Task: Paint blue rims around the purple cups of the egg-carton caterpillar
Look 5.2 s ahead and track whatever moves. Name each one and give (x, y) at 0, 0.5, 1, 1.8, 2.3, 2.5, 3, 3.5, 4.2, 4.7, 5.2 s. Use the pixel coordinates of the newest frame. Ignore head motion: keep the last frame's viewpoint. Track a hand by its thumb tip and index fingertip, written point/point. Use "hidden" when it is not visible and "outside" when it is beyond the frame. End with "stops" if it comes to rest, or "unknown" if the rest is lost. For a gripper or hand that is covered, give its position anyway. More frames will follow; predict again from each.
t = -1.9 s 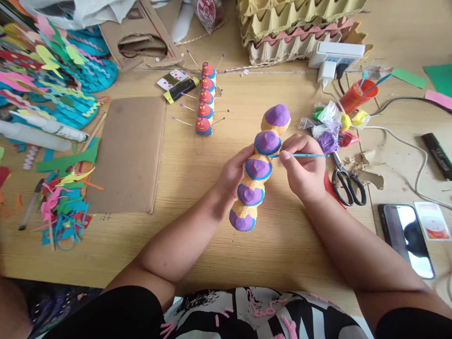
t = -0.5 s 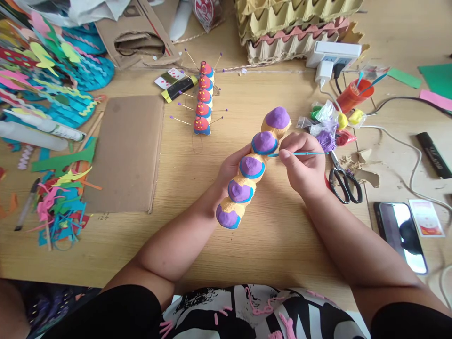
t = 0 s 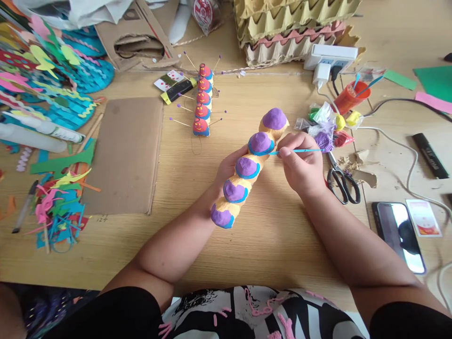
purple and yellow egg-carton caterpillar: (247, 169) (254, 168) (259, 170) (260, 171) stops
thin blue paintbrush: (297, 152) (281, 143) (282, 143) (284, 145) (295, 148) (286, 144) (284, 145) (284, 146) (296, 147) stops
left hand: (244, 142)/(252, 145) (249, 140)/(264, 143) (253, 139)/(267, 143) (255, 142)/(265, 146) (254, 140)/(268, 145) (257, 142)/(269, 148) (253, 141)/(268, 144) (253, 140)/(267, 143) (255, 141)/(268, 147) (256, 142)/(269, 147) (258, 144)/(269, 148)
right hand: (281, 149)/(286, 154) (285, 138)/(285, 148) (287, 137)/(286, 149) (284, 140)/(285, 152) (288, 142)/(285, 151) (287, 139)/(286, 152) (284, 139)/(286, 151) (285, 141)/(286, 152) (286, 142)/(286, 150) (286, 141)/(286, 150) (285, 137)/(287, 151)

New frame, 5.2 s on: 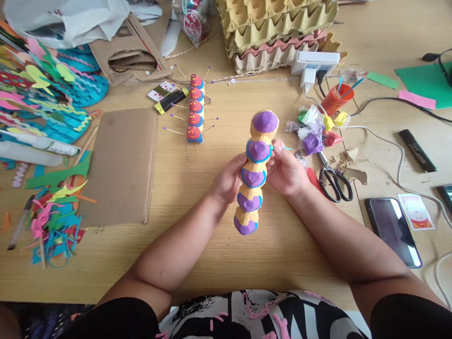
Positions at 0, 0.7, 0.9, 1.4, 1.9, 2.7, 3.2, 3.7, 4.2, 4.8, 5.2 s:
purple and yellow egg-carton caterpillar: (254, 176) (246, 170) stops
thin blue paintbrush: (285, 149) (278, 154) (277, 155) (276, 157) (278, 156) (277, 163) (278, 162) (280, 167) (279, 167) stops
left hand: (249, 148)/(260, 151) (237, 141)/(252, 143) (234, 138)/(250, 146) (238, 138)/(249, 151) (234, 139)/(241, 155) (238, 142)/(244, 155) (234, 141)/(242, 155) (234, 141)/(242, 157) (231, 139)/(242, 156) (237, 138)/(244, 155) (241, 144)/(242, 156)
right hand: (273, 140)/(277, 153) (260, 155)/(268, 155) (257, 158)/(264, 156) (254, 160)/(261, 158) (258, 157)/(263, 156) (255, 161)/(259, 159) (256, 159)/(259, 159) (257, 165)/(258, 161) (255, 162)/(259, 160) stops

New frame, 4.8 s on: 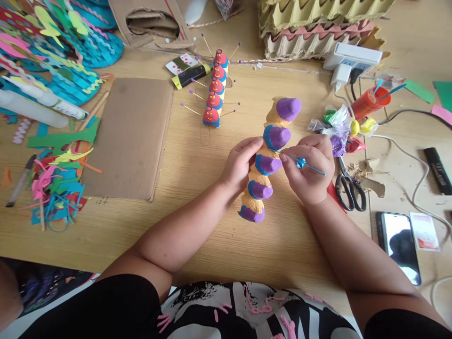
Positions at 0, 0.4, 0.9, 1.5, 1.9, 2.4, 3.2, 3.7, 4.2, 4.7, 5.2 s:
left hand: (264, 128)/(267, 147) (269, 134)/(264, 148) (271, 139)/(267, 151) (273, 141)/(267, 153) (273, 141)/(267, 154) (271, 140)/(266, 153) (270, 139)/(264, 152) (268, 137)/(264, 151) (268, 138)/(264, 151) (271, 135)/(264, 151) (266, 132)/(261, 149)

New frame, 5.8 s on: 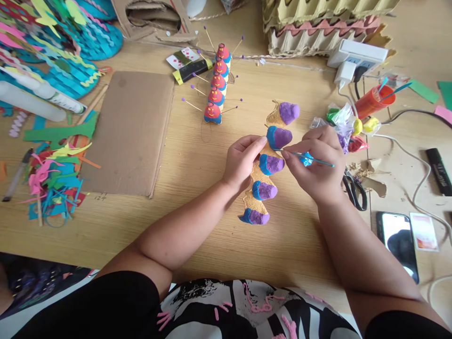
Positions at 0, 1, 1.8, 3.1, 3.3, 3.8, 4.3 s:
purple and yellow egg-carton caterpillar: (270, 164) (269, 164) (273, 168) (276, 171) (273, 164) (278, 162) (283, 168)
thin blue paintbrush: (306, 157) (306, 158) (309, 157) (331, 144) (344, 136) hidden hidden
left hand: (269, 128)/(264, 147) (271, 128)/(265, 148) (276, 137)/(270, 152) (283, 143)/(274, 156) (272, 131)/(268, 146) (273, 134)/(277, 141) (275, 136)/(275, 148)
right hand: (279, 154)/(283, 152) (279, 155)/(284, 153) (282, 151)/(284, 149) (312, 134)/(313, 143) (347, 120)/(328, 125) (304, 134)/(289, 141) (302, 139)/(286, 146)

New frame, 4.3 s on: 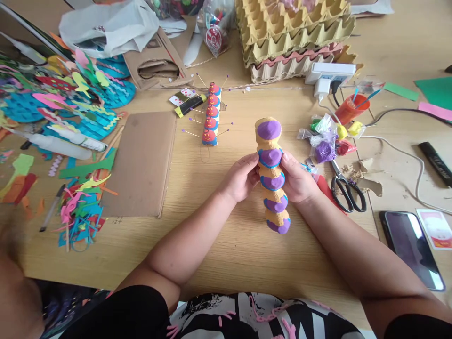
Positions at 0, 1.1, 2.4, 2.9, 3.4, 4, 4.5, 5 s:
purple and yellow egg-carton caterpillar: (272, 178) (268, 179) (264, 187) (265, 187) (267, 182) stops
left hand: (259, 152)/(264, 161) (255, 151)/(261, 163) (256, 154)/(254, 163) (256, 155)/(258, 161) (253, 147)/(260, 155) (258, 152)/(259, 159) stops
right hand: (281, 152)/(273, 159) (282, 155)/(268, 160) (273, 157)/(267, 164) (273, 157)/(266, 165) (279, 156)/(270, 162) (280, 150)/(268, 159) (281, 148)/(271, 158) (282, 154)/(271, 163)

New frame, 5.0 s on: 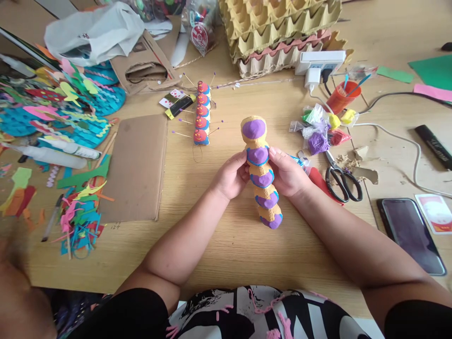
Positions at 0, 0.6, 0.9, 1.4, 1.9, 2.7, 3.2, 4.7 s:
right hand: (270, 147)/(262, 158) (264, 155)/(264, 160) (267, 151)/(264, 157) (260, 161)/(260, 158) (259, 163)/(261, 159) (265, 153)/(264, 159) (267, 147)/(257, 155) (265, 147)/(255, 155)

